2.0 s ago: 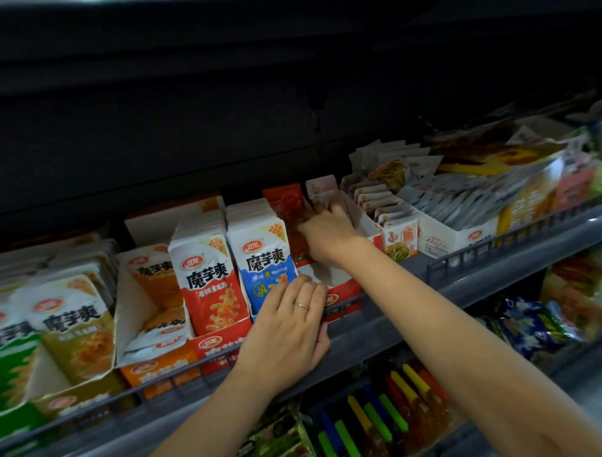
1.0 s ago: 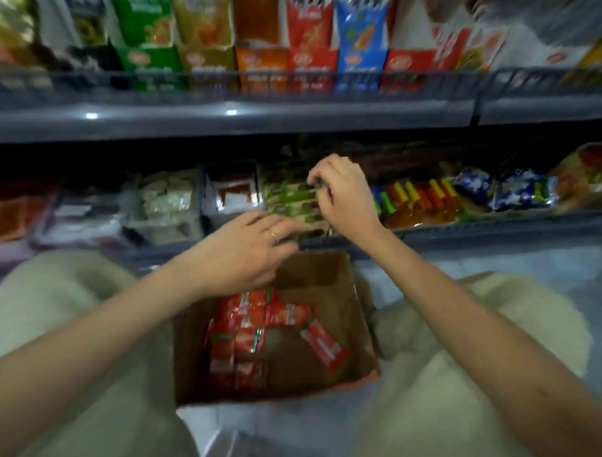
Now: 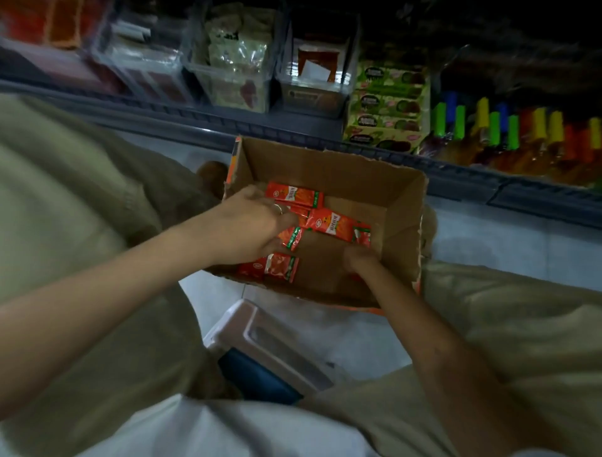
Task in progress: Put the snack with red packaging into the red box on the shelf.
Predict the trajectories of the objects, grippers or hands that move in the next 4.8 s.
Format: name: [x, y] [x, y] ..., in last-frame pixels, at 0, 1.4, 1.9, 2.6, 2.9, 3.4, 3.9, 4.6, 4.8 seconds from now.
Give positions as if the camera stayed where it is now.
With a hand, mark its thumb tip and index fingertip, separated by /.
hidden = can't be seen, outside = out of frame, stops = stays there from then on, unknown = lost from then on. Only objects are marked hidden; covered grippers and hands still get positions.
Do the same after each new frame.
red snack packet: [352, 271] [271, 170] [250, 159] [244, 173] [255, 178] [303, 69] outside outside hidden
red snack packet: [339, 226] [339, 226] [339, 226] [324, 242] [326, 249] [388, 71] outside outside hidden
left hand: [285, 241]/[298, 220] [259, 175]/[240, 180] [268, 164]/[264, 152] [259, 176]/[253, 160] [266, 177]/[264, 160] [318, 61]/[312, 42] outside unknown
right hand: [341, 257]/[347, 254] [304, 161]/[299, 149] [320, 185]/[320, 184] [329, 258]/[341, 233] [324, 256]/[325, 246] [381, 64]/[376, 48] outside unknown

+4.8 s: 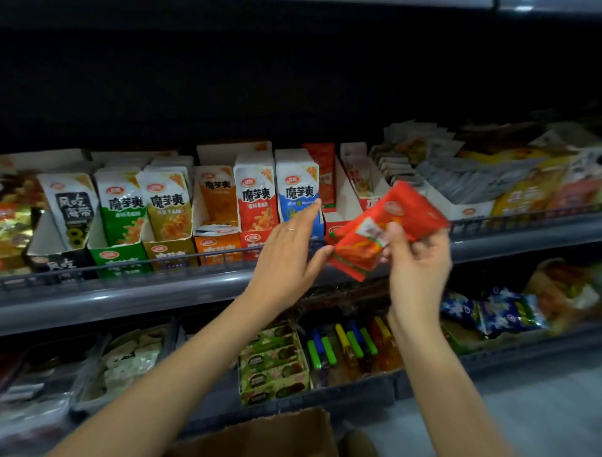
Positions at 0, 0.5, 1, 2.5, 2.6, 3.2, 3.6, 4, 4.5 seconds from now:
red snack packet: [381, 229] [416, 160] [338, 175] [327, 170] [327, 170] [320, 170] stops
red snack packet: [386, 233] [421, 165] [339, 176] [328, 171] [327, 171] [320, 173] stops
left hand: [333, 244]/[324, 200] [324, 234]/[320, 221] [325, 231]/[324, 216] [324, 237]/[325, 215] [324, 236]/[324, 216] [321, 241]/[319, 221] [284, 367]/[296, 346] outside outside
right hand: [392, 222]/[409, 210] [431, 163]/[435, 159] [341, 170]/[349, 160] [328, 195]/[322, 182] [327, 195]/[323, 182] [364, 181]/[347, 177] [336, 362]/[331, 368] outside outside

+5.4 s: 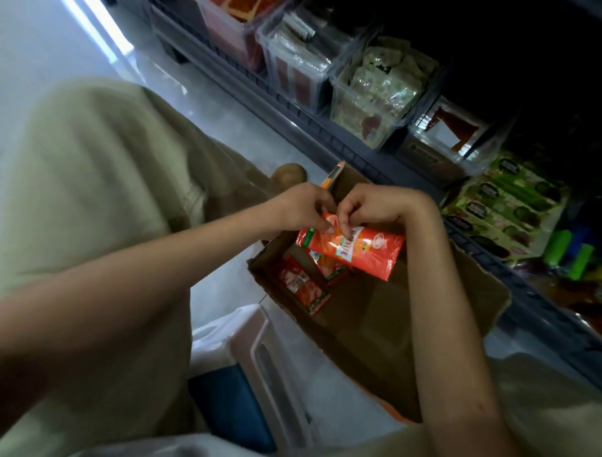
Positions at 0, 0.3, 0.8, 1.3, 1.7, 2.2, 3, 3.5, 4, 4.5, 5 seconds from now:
red snack packet: [351, 247] [308, 234] [333, 205] [351, 216] [403, 203] [491, 163] outside outside outside hidden hidden
red snack packet: [361, 238] [361, 238] [363, 252] [366, 264] [440, 223] [526, 199] outside outside outside hidden hidden
left hand: [332, 229]/[333, 213] [310, 222]/[304, 221] [329, 206]/[335, 165] [353, 231]/[357, 224] [404, 220]/[420, 201] [525, 197]/[554, 139] outside outside outside unknown
right hand: [351, 226]/[346, 236] [330, 206]/[322, 203] [364, 274]/[377, 257] [375, 254]/[369, 250] [439, 220]/[446, 227] [526, 213]/outside outside outside outside unknown

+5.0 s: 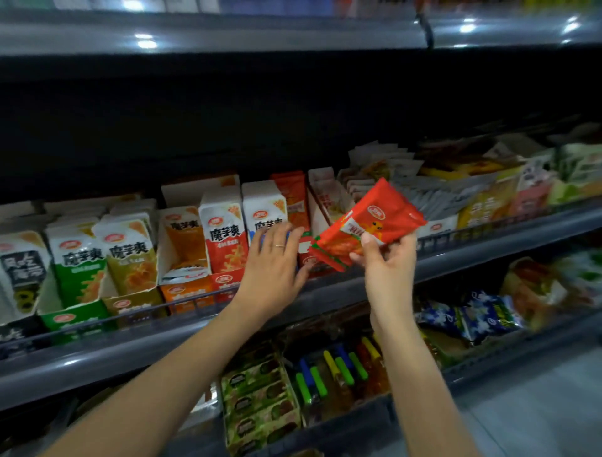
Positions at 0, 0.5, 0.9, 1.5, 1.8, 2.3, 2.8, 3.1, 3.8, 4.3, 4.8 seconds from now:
red snack packet: [365, 227] [335, 184] [302, 213] [293, 203] stops
red snack packet: [368, 226] [338, 185] [303, 215] [294, 205] stops
left hand: [309, 261]/[294, 237] [298, 272]/[292, 249] [298, 270]/[294, 248] [298, 271]/[294, 248] [298, 271]/[293, 250] [297, 271]/[292, 250] [286, 287]/[289, 252] outside outside outside outside
right hand: [366, 231]/[381, 214] [338, 190]/[346, 182] [305, 215]/[309, 198] [307, 217]/[287, 210] [312, 219]/[289, 212] [311, 217]/[285, 207] [323, 224]/[301, 224] [253, 393]/[234, 416] outside outside outside

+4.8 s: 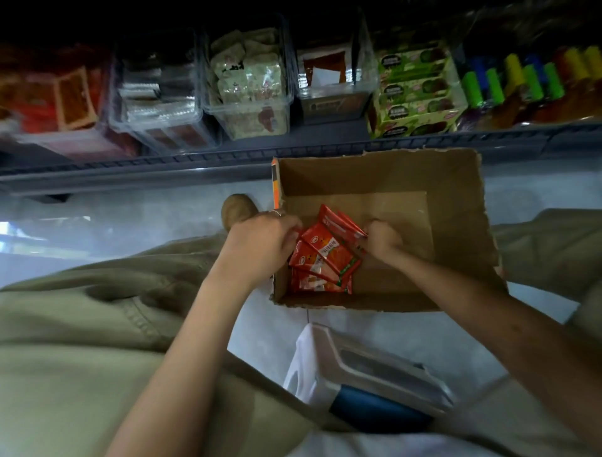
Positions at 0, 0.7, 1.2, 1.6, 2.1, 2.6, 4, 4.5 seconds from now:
pair of red snack packets: [341, 228] [308, 205] [350, 203] [406, 148] outside hidden outside outside
left hand: [296, 225]/[302, 221] [328, 204]/[315, 194] [373, 187]/[369, 166] [442, 176]/[430, 122] [600, 110]/outside unknown
right hand: [354, 233]/[363, 241] [316, 247]/[335, 244] [359, 201]/[362, 168] [417, 121]/[414, 94] outside unknown

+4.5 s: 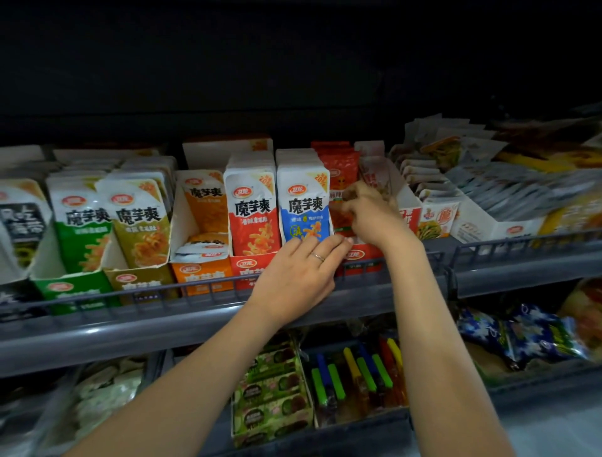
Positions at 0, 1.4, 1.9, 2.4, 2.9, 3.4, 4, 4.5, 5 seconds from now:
pair of red snack packets: [341, 184] [328, 217] stops
left hand: [329, 264]/[341, 235] outside outside outside outside outside outside outside outside/[97, 443]
right hand: [350, 213]/[329, 204] outside outside outside outside outside outside outside outside

